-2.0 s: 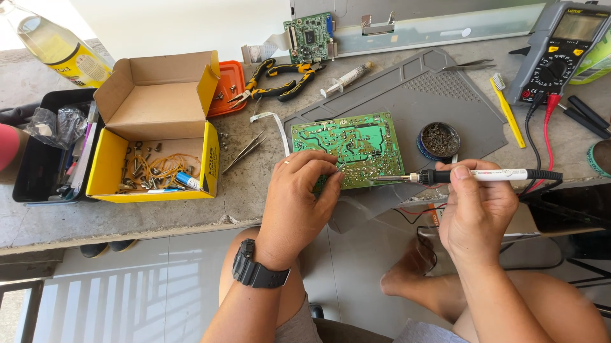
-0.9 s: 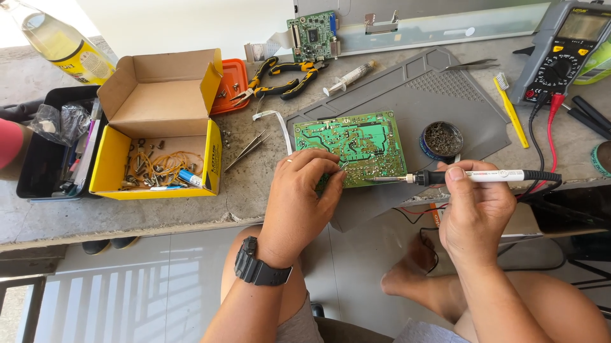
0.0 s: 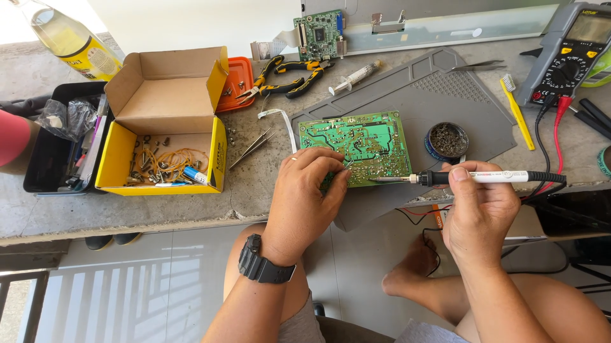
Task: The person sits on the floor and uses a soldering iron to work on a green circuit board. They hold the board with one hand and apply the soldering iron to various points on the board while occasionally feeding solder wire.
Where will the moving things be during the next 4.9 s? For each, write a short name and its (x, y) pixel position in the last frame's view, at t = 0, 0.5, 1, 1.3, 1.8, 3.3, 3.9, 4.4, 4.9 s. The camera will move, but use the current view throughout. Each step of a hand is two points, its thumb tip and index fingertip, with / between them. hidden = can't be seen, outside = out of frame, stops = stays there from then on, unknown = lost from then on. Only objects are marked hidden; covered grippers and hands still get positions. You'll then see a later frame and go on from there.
white and black soldering iron: (462, 177) (466, 176) (461, 176) (462, 177) (525, 163) (489, 171) (466, 169) (463, 169) (457, 169)
right hand: (460, 170)/(458, 170) (462, 168)/(462, 168) (459, 169)/(458, 169) (459, 169)/(457, 168) (536, 155)/(531, 159) (488, 164)/(485, 165) (466, 162)/(464, 162) (463, 161)/(461, 162) (455, 161)/(455, 161)

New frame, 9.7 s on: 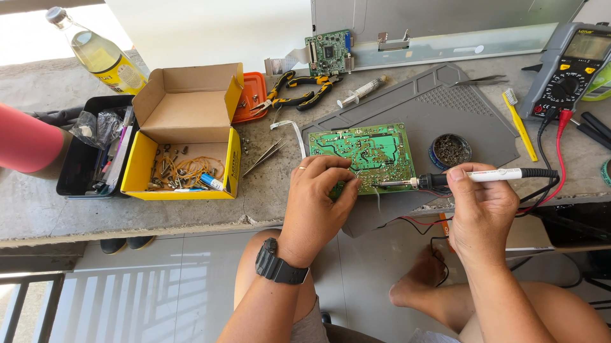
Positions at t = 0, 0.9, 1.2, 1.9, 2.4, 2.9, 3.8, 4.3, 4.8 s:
white and black soldering iron: (459, 178) (459, 178) (460, 178) (479, 176) (470, 180) (465, 180) stops
short piece of solder wire: (363, 178) (310, 163) (312, 164) hidden hidden hidden (365, 176) hidden hidden
left hand: (358, 180)/(353, 181) (320, 162)/(318, 150) (320, 162)/(320, 159) (331, 167)/(332, 169) (359, 189)/(354, 190) (359, 187)/(357, 189) (354, 180)/(351, 183) stops
right hand: (456, 170)/(457, 170) (457, 169)/(457, 170) (458, 169)/(458, 170) (482, 168)/(478, 171) (466, 172)/(465, 174) stops

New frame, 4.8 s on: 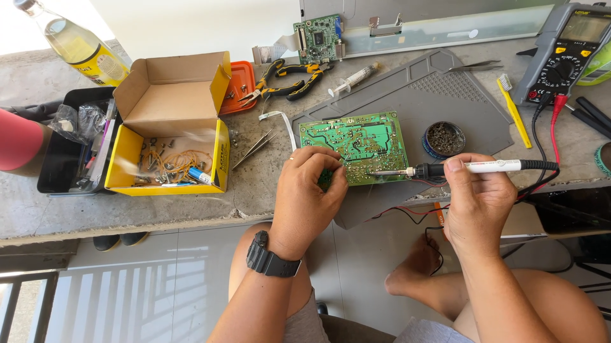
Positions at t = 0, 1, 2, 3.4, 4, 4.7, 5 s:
white and black soldering iron: (457, 169) (467, 167) (542, 156) (489, 169) outside (587, 162) (489, 169)
left hand: (342, 170)/(338, 174) (341, 169)/(338, 173) (347, 174)/(343, 176) (354, 172)/(353, 174) (422, 123)/(415, 135) (419, 127)/(415, 132) (343, 159)/(343, 165)
right hand: (455, 160)/(454, 161) (467, 159)/(464, 160) (529, 144)/(536, 147) (484, 161)/(483, 164) outside (593, 151)/(582, 158) (487, 160)/(485, 162)

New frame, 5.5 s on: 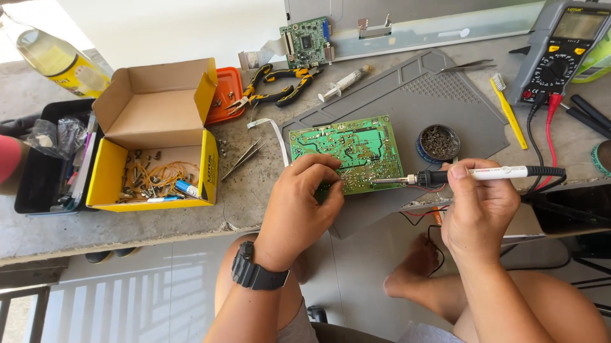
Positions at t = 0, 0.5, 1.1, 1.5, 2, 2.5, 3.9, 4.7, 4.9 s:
white and black soldering iron: (462, 175) (455, 176) (452, 174) (452, 174) (452, 175) (452, 174) (531, 167) outside outside
short piece of solder wire: hidden hidden (353, 180) (355, 181) (355, 182) (349, 175) hidden hidden (431, 131)
left hand: (338, 184)/(333, 187) (338, 182)/(334, 185) (341, 182)/(336, 185) (344, 184)/(341, 185) (345, 183)/(342, 185) (337, 179)/(334, 182) (349, 177)/(347, 179) (411, 132)/(407, 144) (424, 130)/(416, 138)
right hand: (459, 168)/(458, 168) (450, 167)/(449, 169) (448, 166)/(447, 167) (447, 166)/(447, 166) (447, 166)/(447, 167) (447, 166)/(446, 167) (531, 157)/(526, 160) outside outside/(607, 154)

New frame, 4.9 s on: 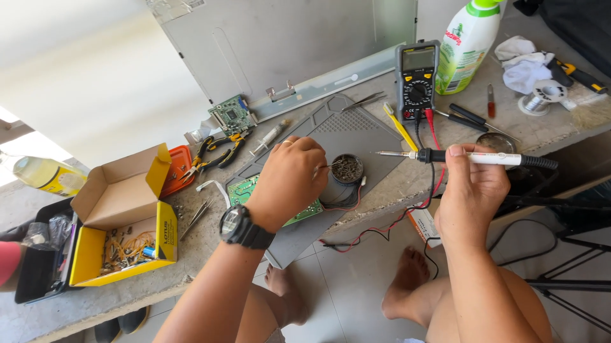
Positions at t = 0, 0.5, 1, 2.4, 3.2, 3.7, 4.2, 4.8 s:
white and black soldering iron: (462, 157) (372, 191) (364, 192) (360, 192) (358, 192) (354, 192) (353, 189) (367, 186)
short piece of solder wire: (329, 165) hidden hidden (271, 218) hidden hidden hidden hidden
left hand: (322, 166)/(321, 173) (258, 219)/(258, 220) (262, 220)/(259, 224) (264, 220)/(263, 225) (259, 218)/(255, 222) (261, 216)/(259, 217) (261, 212)/(260, 214) (248, 211)/(247, 216)
right hand: (457, 148)/(458, 154) (366, 185)/(367, 184) (358, 185)/(361, 187) (356, 186)/(358, 187) (353, 185)/(355, 187) (346, 187)/(350, 189) (343, 190)/(347, 189) (361, 181)/(363, 182)

